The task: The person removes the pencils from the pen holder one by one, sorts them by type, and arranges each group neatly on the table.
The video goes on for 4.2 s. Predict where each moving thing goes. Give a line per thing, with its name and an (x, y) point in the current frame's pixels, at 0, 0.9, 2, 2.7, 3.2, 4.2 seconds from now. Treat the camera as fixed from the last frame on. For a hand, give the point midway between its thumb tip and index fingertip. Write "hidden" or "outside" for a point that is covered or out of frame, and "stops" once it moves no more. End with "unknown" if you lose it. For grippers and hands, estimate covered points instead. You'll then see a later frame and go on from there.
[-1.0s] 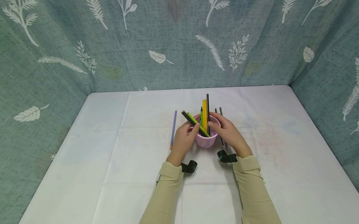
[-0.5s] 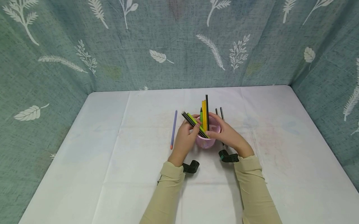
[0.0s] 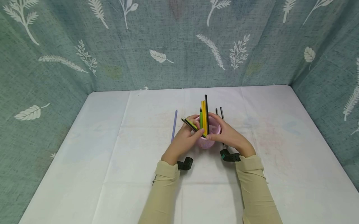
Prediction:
neon yellow-green pencil: (194, 127) (188, 121) (165, 111) (164, 117) (167, 118) (171, 122)
left hand: (194, 129) (178, 118) (158, 109) (162, 114) (164, 117) (166, 122)

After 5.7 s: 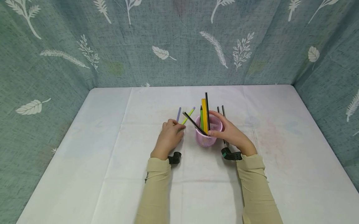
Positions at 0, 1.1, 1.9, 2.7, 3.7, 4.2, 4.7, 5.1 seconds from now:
black and silver striped pencil: (208, 113) (208, 113) (208, 113) (208, 113) (208, 114) (213, 115) (223, 108) (242, 101)
left hand: (177, 129) (178, 125) (179, 127) (181, 124) (204, 124) stops

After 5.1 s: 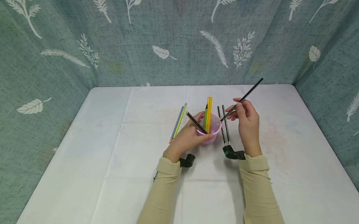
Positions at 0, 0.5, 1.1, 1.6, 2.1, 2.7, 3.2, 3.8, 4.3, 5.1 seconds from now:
black and silver striped pencil: (241, 100) (249, 102) (239, 116) (235, 120) (232, 123) stops
green pencil with black tip: (205, 118) (205, 118) (205, 118) (205, 118) (205, 118) (205, 118) (205, 118) (205, 118) (205, 118) (197, 117)
right hand: (228, 102) (239, 102) (231, 112) (227, 119) (226, 121) (220, 112) (212, 112) (201, 121) (201, 122) (197, 126)

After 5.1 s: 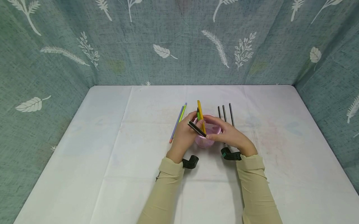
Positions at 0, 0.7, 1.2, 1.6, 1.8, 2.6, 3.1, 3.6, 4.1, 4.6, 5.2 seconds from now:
green pencil with black tip: (199, 118) (197, 117) (195, 119) (195, 118) (195, 118) (189, 115) (179, 110) (166, 108) (165, 114) (168, 117) (171, 115)
left hand: (195, 116) (191, 118) (188, 116) (187, 114) (187, 113) (180, 108) (168, 105) (156, 102) (157, 105) (161, 110) (166, 114)

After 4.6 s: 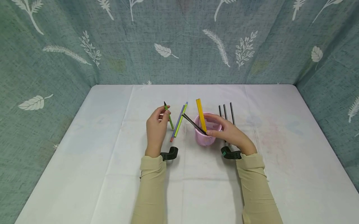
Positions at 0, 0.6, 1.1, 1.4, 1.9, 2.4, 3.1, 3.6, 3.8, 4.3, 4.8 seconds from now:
purple pencil with pink eraser: (178, 123) (178, 123) (178, 123) (178, 123) (178, 123) (178, 123) (179, 123) (181, 124) (181, 124) (181, 124) (185, 108)
green pencil with black tip: (169, 116) (172, 114) (174, 116) (174, 116) (175, 116) (174, 118) (176, 116) (180, 118) (180, 118) (180, 118) (182, 110)
left hand: (162, 109) (167, 113) (169, 115) (169, 116) (169, 115) (168, 118) (170, 120) (173, 121) (173, 121) (174, 121) (173, 117)

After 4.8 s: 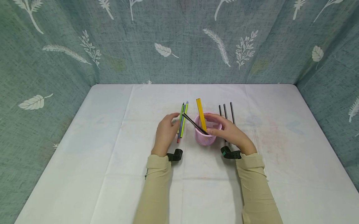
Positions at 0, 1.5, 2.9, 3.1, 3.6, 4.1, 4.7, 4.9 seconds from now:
left hand: (173, 117) (193, 124) (189, 120) (189, 119) (187, 119) (189, 119) (191, 122) (191, 122)

